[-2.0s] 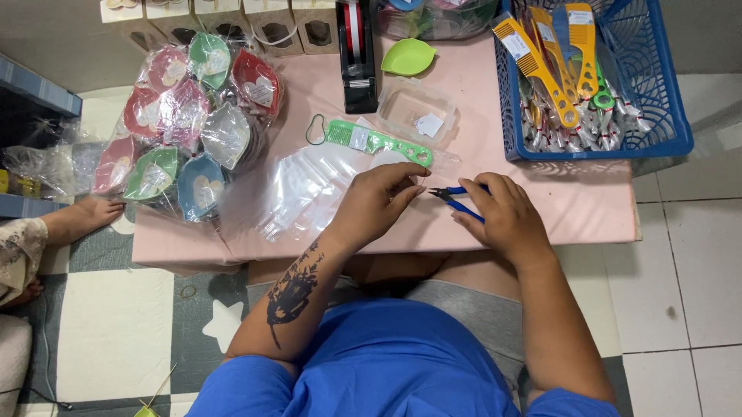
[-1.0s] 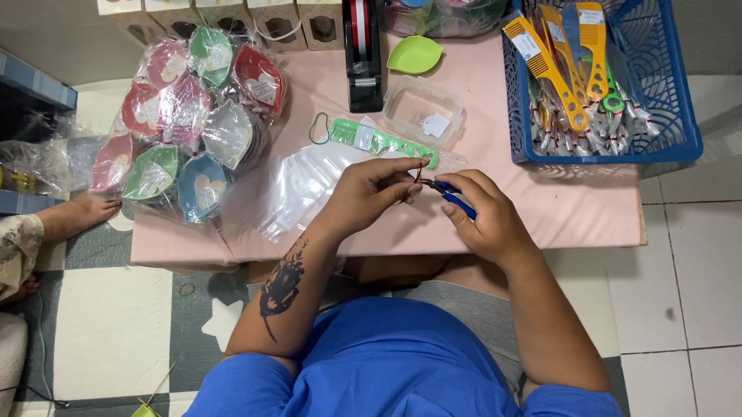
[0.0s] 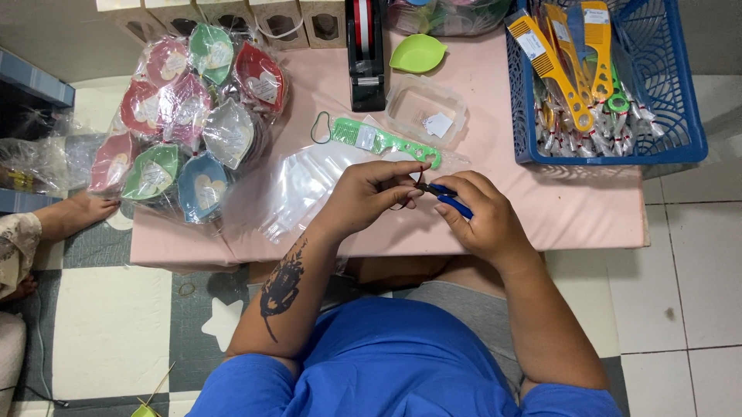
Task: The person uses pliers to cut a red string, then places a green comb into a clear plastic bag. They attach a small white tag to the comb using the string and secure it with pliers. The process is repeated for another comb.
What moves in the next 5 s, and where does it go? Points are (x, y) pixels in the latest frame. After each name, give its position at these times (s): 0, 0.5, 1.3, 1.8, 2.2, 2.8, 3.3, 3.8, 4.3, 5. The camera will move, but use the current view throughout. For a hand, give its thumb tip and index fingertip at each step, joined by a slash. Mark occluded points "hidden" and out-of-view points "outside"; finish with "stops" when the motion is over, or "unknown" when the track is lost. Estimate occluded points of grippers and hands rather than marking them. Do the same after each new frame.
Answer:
thin red string: (417, 182) (417, 182) (418, 188) (413, 196) (411, 199) (413, 198) (409, 203) (410, 199) (411, 192) (436, 189)
left hand: (415, 193)/(422, 163) (416, 193)/(423, 162) (421, 187)/(420, 179) (418, 189)/(416, 187) (417, 191)/(415, 191) (419, 195)/(415, 195) (415, 190)/(411, 191) (419, 193)/(414, 194) (419, 179)/(416, 181) (436, 185)/(432, 180)
right hand: (438, 204)/(436, 182) (437, 205)/(438, 185) (437, 205)/(455, 189) (434, 201)/(455, 194) (435, 203)/(454, 197) (437, 201)/(455, 199) (437, 202)/(453, 200) (434, 201)/(454, 199) (434, 211)/(448, 191) (434, 188)/(434, 180)

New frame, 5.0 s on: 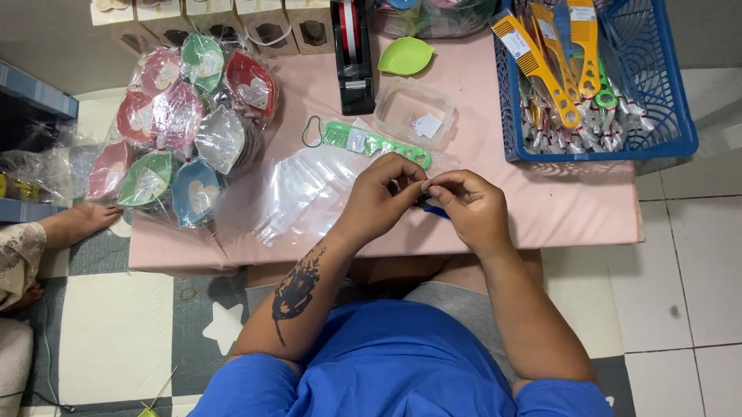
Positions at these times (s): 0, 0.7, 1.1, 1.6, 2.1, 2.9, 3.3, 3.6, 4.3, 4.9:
green comb in clear bag: (377, 144) (377, 144) (377, 144) (387, 143) (377, 178) (373, 211) (371, 203) (367, 205) (359, 212) (355, 212)
thin red string: (423, 190) (394, 178) stops
left hand: (427, 186)/(423, 181) (377, 156)/(378, 150) (369, 156)/(372, 150) (400, 163)/(400, 137) (396, 184)/(395, 174) (392, 216)/(401, 205) (399, 205)/(395, 201) (392, 211)/(385, 213) (385, 212)/(381, 215) (383, 214)/(377, 218)
right hand: (426, 189)/(426, 181) (414, 181)/(406, 174) (445, 171)/(457, 149) (449, 146)/(446, 142) (418, 177)/(414, 157) (415, 202)/(413, 179) (410, 196)/(406, 191) (407, 209)/(399, 199) (404, 211)/(394, 197) (398, 205)/(390, 192)

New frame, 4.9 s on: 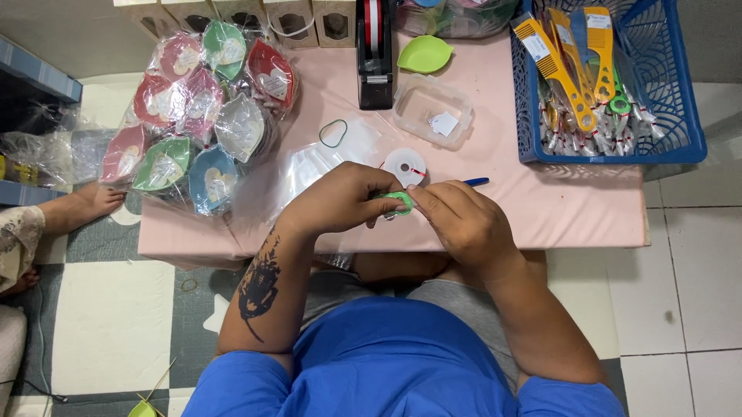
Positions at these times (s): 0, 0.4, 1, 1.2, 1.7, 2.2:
green comb in clear bag: (373, 205) (353, 208) (351, 208) (357, 210) (359, 210) (366, 201)
left hand: (400, 209)/(392, 213) (401, 215)/(397, 193) (401, 220)/(397, 198) (405, 224)/(397, 206) (405, 227)/(413, 199) (409, 203)/(415, 183)
right hand: (417, 200)/(409, 186) (414, 197)/(414, 191) (422, 201)/(419, 204) (420, 224)/(425, 209) (425, 214)/(428, 226) (429, 190)/(428, 204)

